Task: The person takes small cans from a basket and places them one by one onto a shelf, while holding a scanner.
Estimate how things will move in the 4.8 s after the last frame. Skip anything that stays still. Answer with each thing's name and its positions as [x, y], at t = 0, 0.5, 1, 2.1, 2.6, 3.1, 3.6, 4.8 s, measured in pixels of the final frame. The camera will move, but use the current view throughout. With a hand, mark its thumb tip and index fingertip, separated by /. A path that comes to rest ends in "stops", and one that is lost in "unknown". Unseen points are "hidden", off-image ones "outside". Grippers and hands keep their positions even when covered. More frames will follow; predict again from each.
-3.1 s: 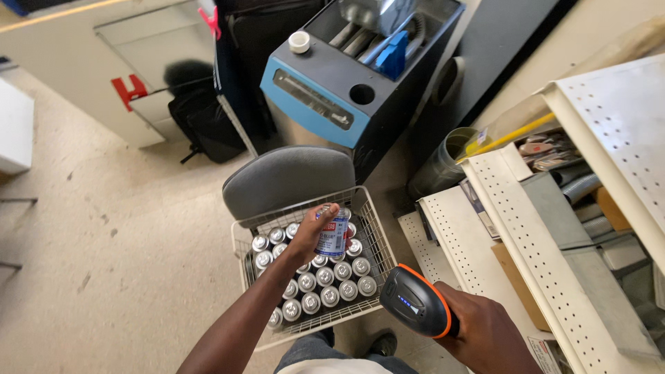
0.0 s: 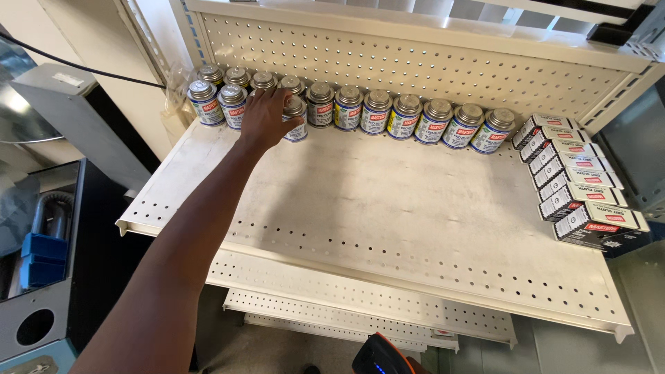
left hand: [300, 124]/[290, 98] [306, 124]/[295, 94] [306, 171]/[290, 146] outside outside outside outside outside

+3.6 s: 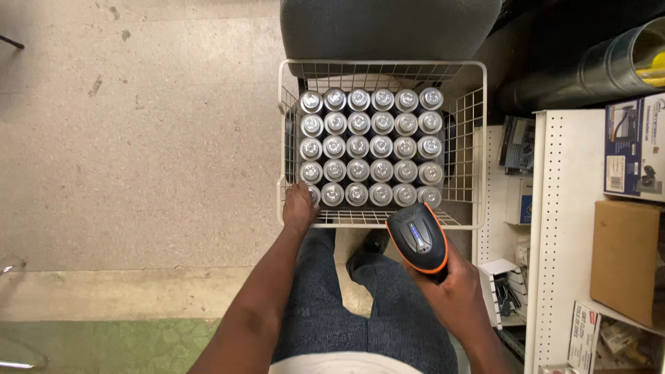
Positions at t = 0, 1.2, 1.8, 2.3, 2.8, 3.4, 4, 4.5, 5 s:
black and orange barcode scanner: [419, 239] [471, 251] [453, 250] [474, 247] outside outside outside outside outside
small metal can with blue label: [311, 195] [313, 155] [312, 140] [328, 135] [465, 163] outside outside outside outside
left hand: [317, 208]/[304, 187] [303, 129]/[319, 125] [303, 108]/[325, 117] [330, 105]/[339, 114] [506, 178]/[516, 133] outside outside outside outside
right hand: [408, 268]/[421, 233] [470, 296]/[471, 233] [480, 296]/[455, 234] [474, 300]/[482, 229] outside/[655, 368] outside outside outside outside

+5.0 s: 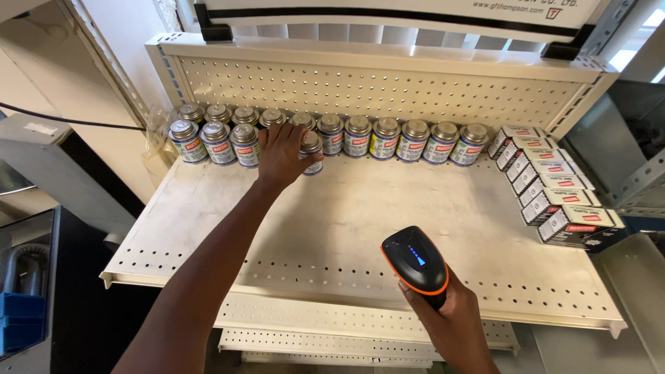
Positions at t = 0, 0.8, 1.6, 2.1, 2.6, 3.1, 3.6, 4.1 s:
black and orange barcode scanner: [416, 262] [408, 287] outside outside outside outside outside outside
left hand: [322, 158]/[304, 133] [306, 203]/[293, 181] outside outside outside outside outside outside
right hand: [404, 287]/[411, 287] [401, 316]/[403, 306] outside outside outside outside outside outside

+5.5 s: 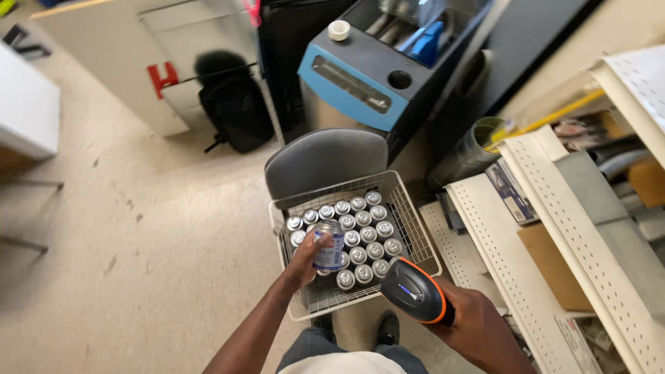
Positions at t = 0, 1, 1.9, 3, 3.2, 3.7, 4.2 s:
black and orange barcode scanner: [415, 292] outside outside outside outside outside [522, 307]
small metal can with blue label: [327, 246] [593, 266] outside outside outside outside hidden
left hand: [327, 235]/[333, 231] [624, 293]/[619, 250] outside outside outside [654, 310]/[657, 298] [396, 301]/[390, 292]
right hand: [420, 322]/[415, 286] outside outside outside outside outside [522, 333]/[524, 307]

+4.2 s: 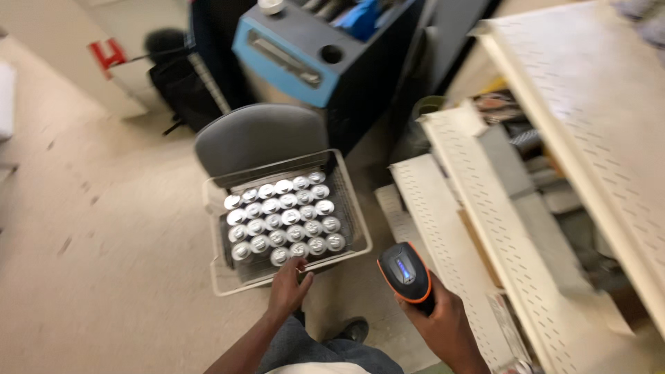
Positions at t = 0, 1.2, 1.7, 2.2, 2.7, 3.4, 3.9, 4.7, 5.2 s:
black and orange barcode scanner: [405, 273] [321, 259] [323, 250] [288, 245] [282, 241] [290, 233] [315, 234] [502, 290] outside
small metal can with blue label: [279, 257] [283, 259] [253, 228] [223, 213] [217, 210] [229, 207] [254, 188] [541, 162] outside
left hand: [312, 274]/[308, 265] [289, 270]/[276, 251] [254, 233]/[253, 217] [213, 205]/[230, 201] [209, 200]/[225, 201] [220, 198]/[236, 196] [252, 185]/[265, 170] [546, 185]/[560, 133] outside
right hand: [400, 298]/[408, 273] [316, 279]/[325, 261] [320, 272]/[325, 251] [303, 269]/[291, 237] [301, 260]/[282, 229] [304, 257]/[292, 224] [317, 260]/[319, 225] [485, 306]/[499, 287] outside

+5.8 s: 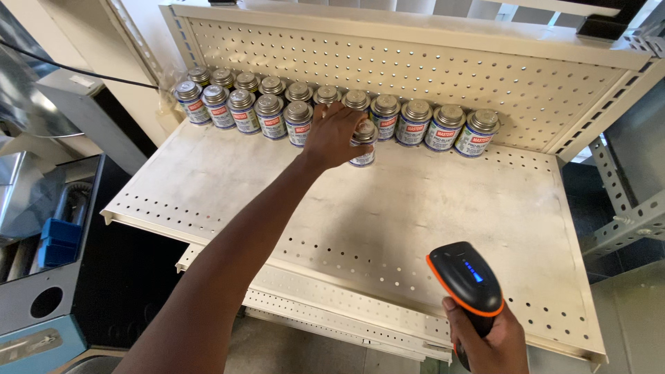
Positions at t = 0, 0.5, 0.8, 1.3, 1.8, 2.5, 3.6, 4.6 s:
black and orange barcode scanner: [467, 279] [463, 266] [434, 268] [297, 329] outside outside outside outside
left hand: [370, 151]/[364, 123] [365, 141]/[358, 110] [337, 139]/[324, 107] [117, 328]/[115, 319] outside outside outside outside
right hand: [448, 305]/[454, 314] [444, 287]/[452, 310] [417, 294]/[424, 320] [293, 363]/outside outside outside outside outside

